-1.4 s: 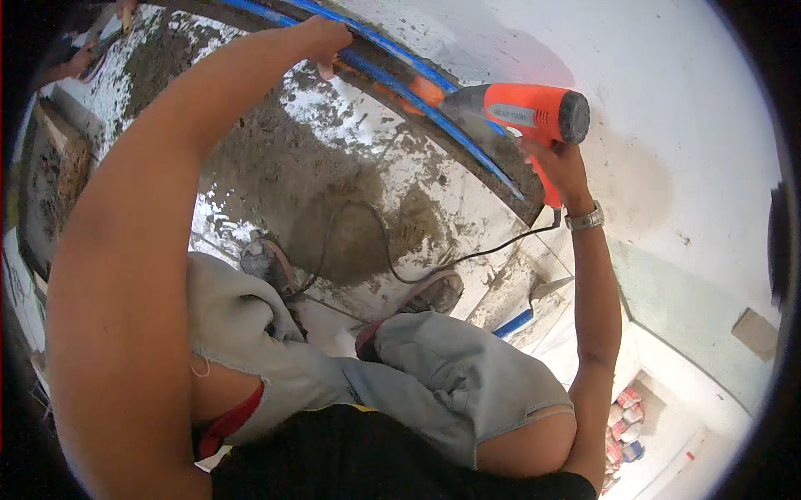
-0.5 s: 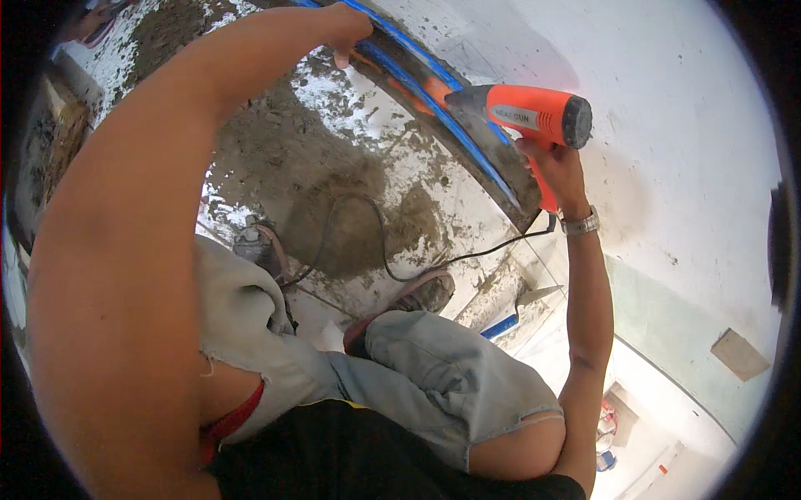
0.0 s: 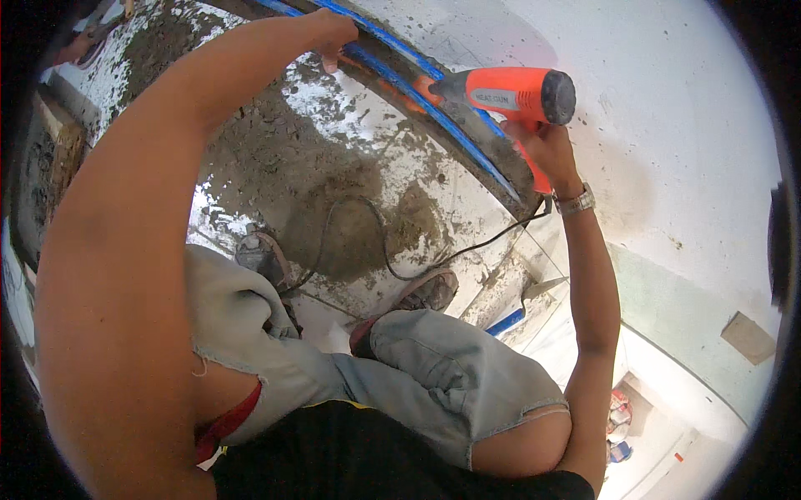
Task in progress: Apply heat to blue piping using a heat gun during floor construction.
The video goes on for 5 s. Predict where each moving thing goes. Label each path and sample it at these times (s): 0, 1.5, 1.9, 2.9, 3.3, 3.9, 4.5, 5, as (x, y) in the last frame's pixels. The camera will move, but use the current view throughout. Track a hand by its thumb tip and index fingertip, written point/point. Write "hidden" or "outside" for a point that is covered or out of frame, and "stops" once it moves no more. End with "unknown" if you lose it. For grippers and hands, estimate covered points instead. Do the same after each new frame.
right hand: (508, 128)/(513, 111) (516, 141)/(520, 125) (502, 124)/(507, 106) (507, 128)/(512, 110) (501, 126)/(505, 105) (503, 128)/(506, 109) (512, 136)/(518, 113) (505, 122)/(510, 106)

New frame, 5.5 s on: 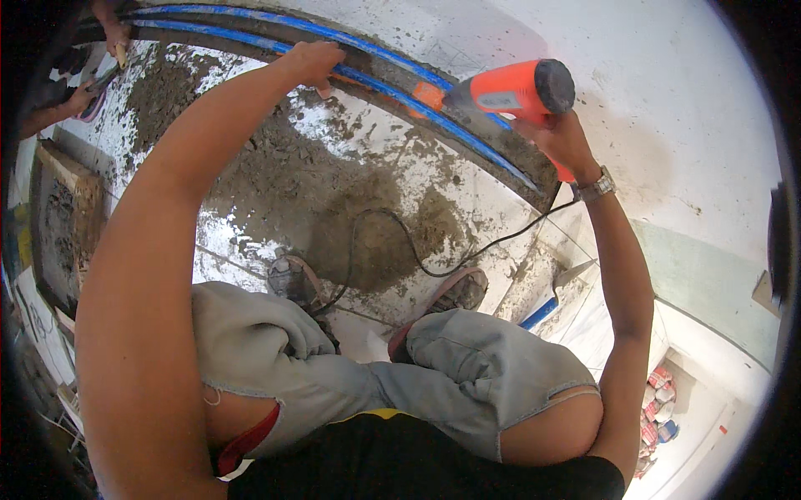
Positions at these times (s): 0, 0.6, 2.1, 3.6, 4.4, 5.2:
orange corded heat gun: (518, 94) (493, 68) (529, 110) (523, 113) (520, 111) (515, 110)
right hand: (518, 125)/(522, 108) (498, 104)/(496, 83) (526, 139)/(528, 119) (520, 143)/(523, 117) stops

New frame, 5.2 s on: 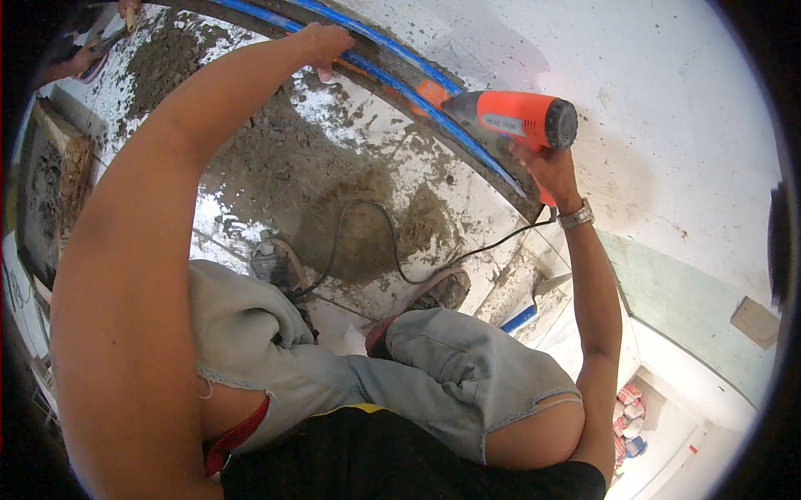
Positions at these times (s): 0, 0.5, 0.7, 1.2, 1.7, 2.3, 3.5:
orange corded heat gun: (518, 119) (521, 116) (518, 115) (510, 98) (484, 77) (482, 76) (510, 89)
right hand: (515, 150)/(521, 124) (515, 147)/(521, 122) (515, 146)/(521, 121) (508, 125)/(510, 106) (491, 108)/(493, 92) (488, 107)/(492, 91) (510, 119)/(514, 98)

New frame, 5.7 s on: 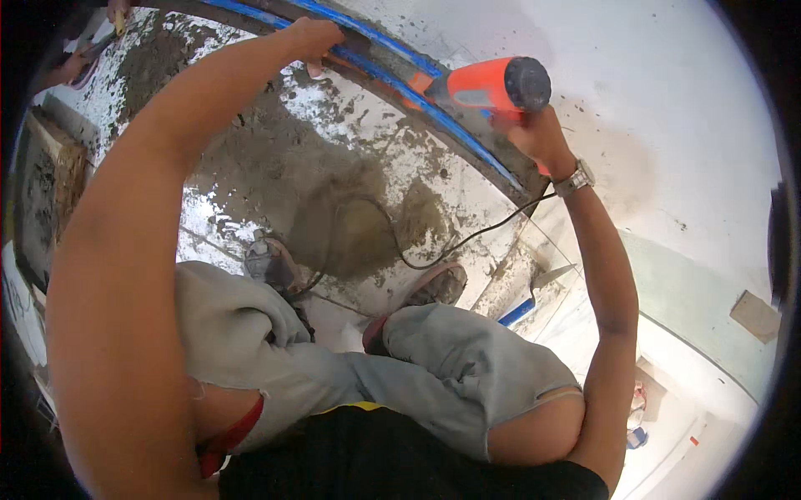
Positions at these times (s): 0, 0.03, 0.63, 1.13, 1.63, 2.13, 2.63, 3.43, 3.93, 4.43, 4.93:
orange corded heat gun: (492, 91) (494, 91) (522, 111) stops
right hand: (497, 122)/(501, 104) (499, 124)/(502, 105) (518, 141)/(521, 122) (511, 135)/(516, 115) stops

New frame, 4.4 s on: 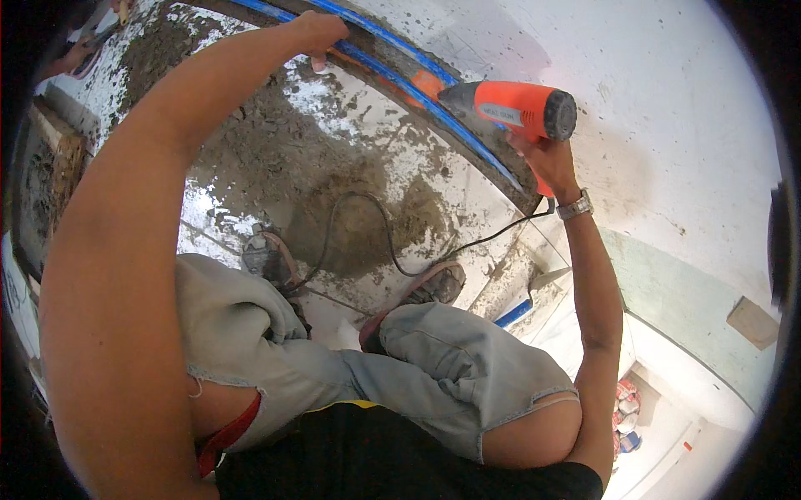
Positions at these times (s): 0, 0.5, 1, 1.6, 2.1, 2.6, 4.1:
orange corded heat gun: (518, 111) (518, 108) (512, 100) (502, 86) (490, 71) (465, 53) (470, 56)
right hand: (512, 139)/(517, 116) (512, 137)/(517, 115) (510, 131)/(513, 109) (502, 116)/(504, 89) (493, 104)/(495, 84) (469, 86)/(475, 64) (474, 88)/(482, 66)

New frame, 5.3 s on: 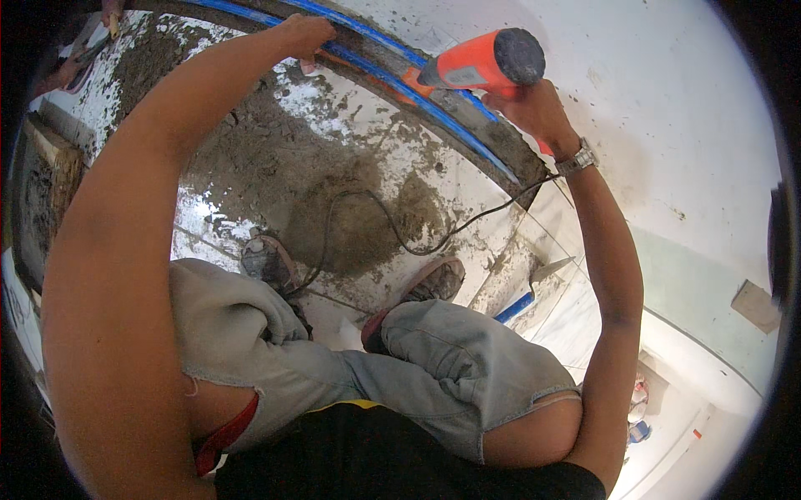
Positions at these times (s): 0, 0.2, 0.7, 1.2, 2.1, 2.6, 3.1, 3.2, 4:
orange corded heat gun: (483, 67) (500, 77) (479, 67) (485, 65) (496, 75) (495, 74) (499, 78) (496, 74) (488, 64)

